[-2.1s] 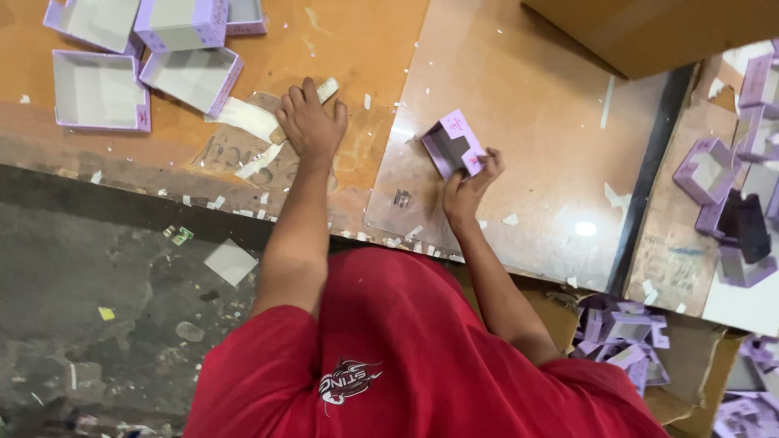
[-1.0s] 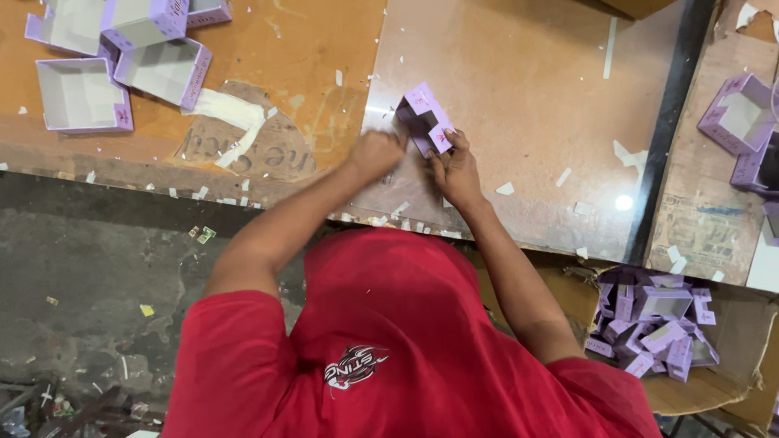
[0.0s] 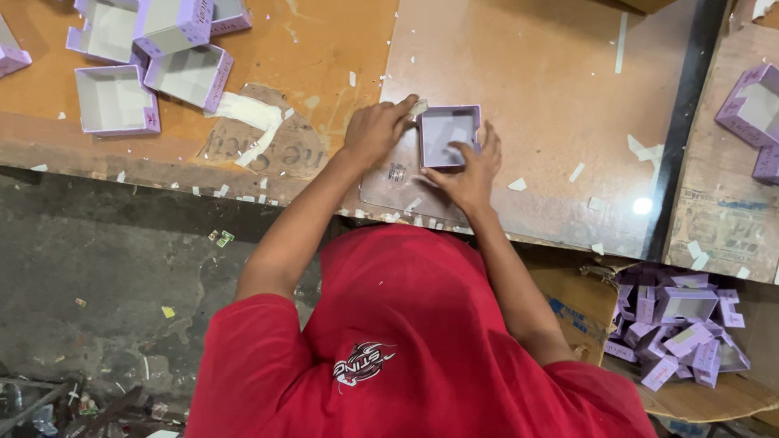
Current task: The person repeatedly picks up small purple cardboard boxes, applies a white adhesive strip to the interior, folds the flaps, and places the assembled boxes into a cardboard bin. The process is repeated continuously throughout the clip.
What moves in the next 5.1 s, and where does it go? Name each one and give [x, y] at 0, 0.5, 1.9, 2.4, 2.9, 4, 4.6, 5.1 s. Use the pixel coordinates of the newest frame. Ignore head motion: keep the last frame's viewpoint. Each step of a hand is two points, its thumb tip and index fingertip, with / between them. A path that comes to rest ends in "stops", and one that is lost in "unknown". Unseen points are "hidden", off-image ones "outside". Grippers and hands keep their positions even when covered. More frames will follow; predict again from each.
small purple cardboard box: [449, 136] [449, 133] [432, 143] [430, 137] [442, 125] [455, 158] hidden hidden
flat off-white stick tool: [414, 112] [429, 155] [386, 116] [379, 129] [407, 135] [428, 215] [403, 235] [396, 212]
left hand: [407, 120]/[415, 98] [417, 160]/[432, 145] [382, 123]/[384, 106] [376, 142]/[376, 121] [386, 163]/[403, 137] [418, 220]/[436, 212] [392, 245]/[396, 226] [391, 234]/[391, 213]
right hand: [425, 172]/[452, 149] [421, 172]/[446, 162] [418, 182]/[439, 148] [444, 148]/[457, 133] [465, 151]/[463, 110] [484, 168]/[494, 129] [651, 369]/[618, 350] [507, 295]/[499, 297]

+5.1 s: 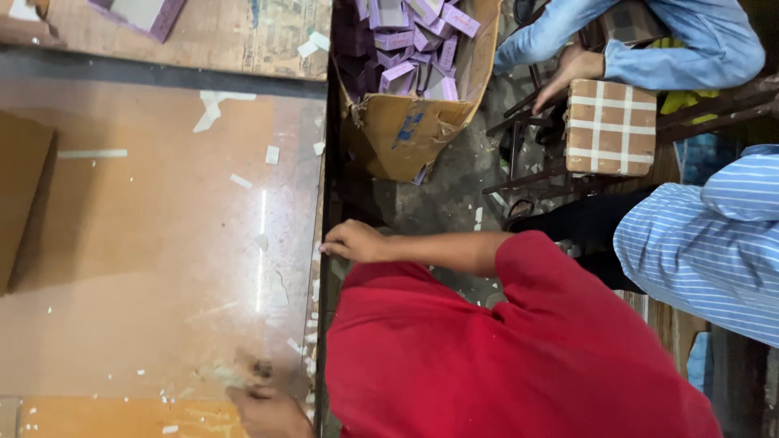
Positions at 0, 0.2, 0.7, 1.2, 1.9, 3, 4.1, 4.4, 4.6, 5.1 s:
small purple cardboard box: hidden hidden hidden hidden hidden outside [42, 234] [135, 263] [151, 291] [129, 285]
flat off-white stick tool: [231, 381] [210, 406] [213, 401] [210, 397] [147, 418] [119, 385] [55, 363] [80, 366] [113, 375] [157, 313]
left hand: [255, 385]/[234, 384] [236, 416]/[213, 417] [237, 410]/[223, 414] [236, 403]/[220, 408] [178, 413]/[154, 430] [151, 371]/[141, 385] [86, 359]/[73, 371] [105, 361]/[87, 375] [139, 372]/[130, 379] [180, 326]/[161, 321]
right hand: [322, 248]/[327, 248] [319, 238]/[312, 240] [286, 271]/[278, 271] [287, 275]/[277, 274] [214, 309]/[200, 305] outside [30, 246]/outside [162, 255]/[93, 273] [162, 267]/[99, 294] [130, 290]/[70, 294]

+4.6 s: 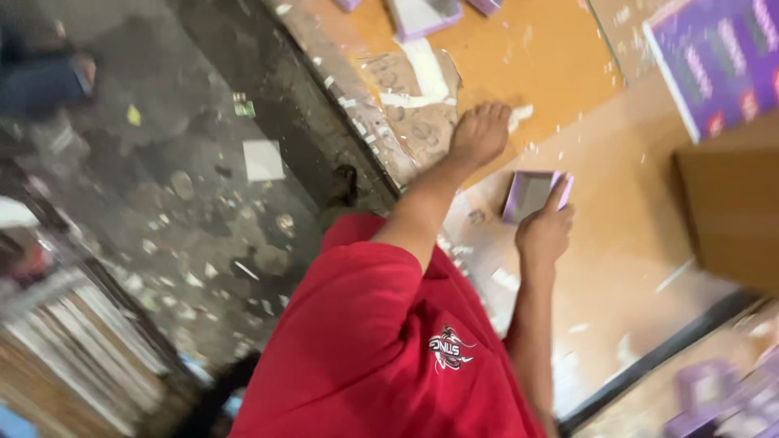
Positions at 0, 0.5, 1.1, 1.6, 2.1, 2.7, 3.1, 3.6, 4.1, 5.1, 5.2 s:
small purple cardboard box: [536, 197] [562, 210] [560, 200] [556, 200] [567, 207] [565, 207] [560, 206] [559, 205] [561, 204] [552, 206] [553, 204]
flat off-white stick tool: [517, 117] [518, 177] hidden hidden [535, 176] [538, 197] [551, 189] [567, 180] [544, 195] [600, 193] [589, 207]
left hand: [501, 125]/[503, 116] [497, 176]/[511, 171] [502, 211]/[518, 210] [510, 189]/[534, 184] [527, 181]/[547, 173] [526, 195]/[544, 200] [530, 179]/[555, 189] [549, 171]/[570, 174] [525, 182]/[547, 190] [586, 189]/[610, 185] [576, 200]/[600, 199]
right hand: [539, 218]/[568, 183] [559, 207]/[594, 189] [565, 202]/[587, 179] [559, 197]/[585, 177] [553, 222]/[581, 219] [525, 210]/[529, 215] [520, 210]/[527, 216] [519, 206]/[528, 214] [522, 205]/[530, 212] [545, 231]/[534, 220] [540, 229]/[530, 219]

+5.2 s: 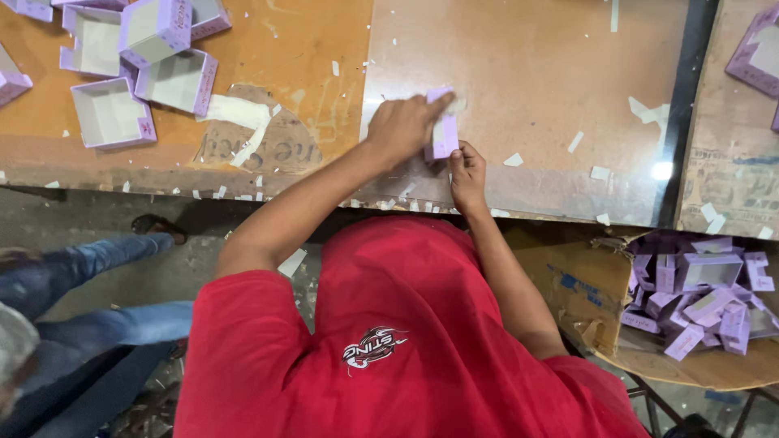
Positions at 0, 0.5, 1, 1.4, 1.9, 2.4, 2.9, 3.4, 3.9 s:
small purple cardboard box: [442, 123] [443, 127] [438, 127] [436, 126] [435, 123] [428, 127] [425, 123] [423, 115] [599, 279]
flat off-white stick tool: [452, 107] [441, 100] [449, 139] [446, 131] [404, 48] [432, 81] [422, 79] [407, 62] [355, 95]
left hand: [437, 114]/[451, 91] [426, 114]/[436, 88] [430, 144]/[450, 125] [428, 132]/[452, 112] [405, 89]/[399, 48] [432, 104]/[422, 65] [432, 97]/[414, 92] [418, 80]/[410, 85] [371, 110]/[369, 115]
right hand: [455, 151]/[443, 149] [451, 153]/[443, 152] [441, 160]/[439, 155] [438, 160]/[437, 154] [438, 155]/[437, 152] [430, 159]/[428, 145] [484, 152]/[490, 144] [433, 141]/[427, 141] [608, 293]/[606, 286]

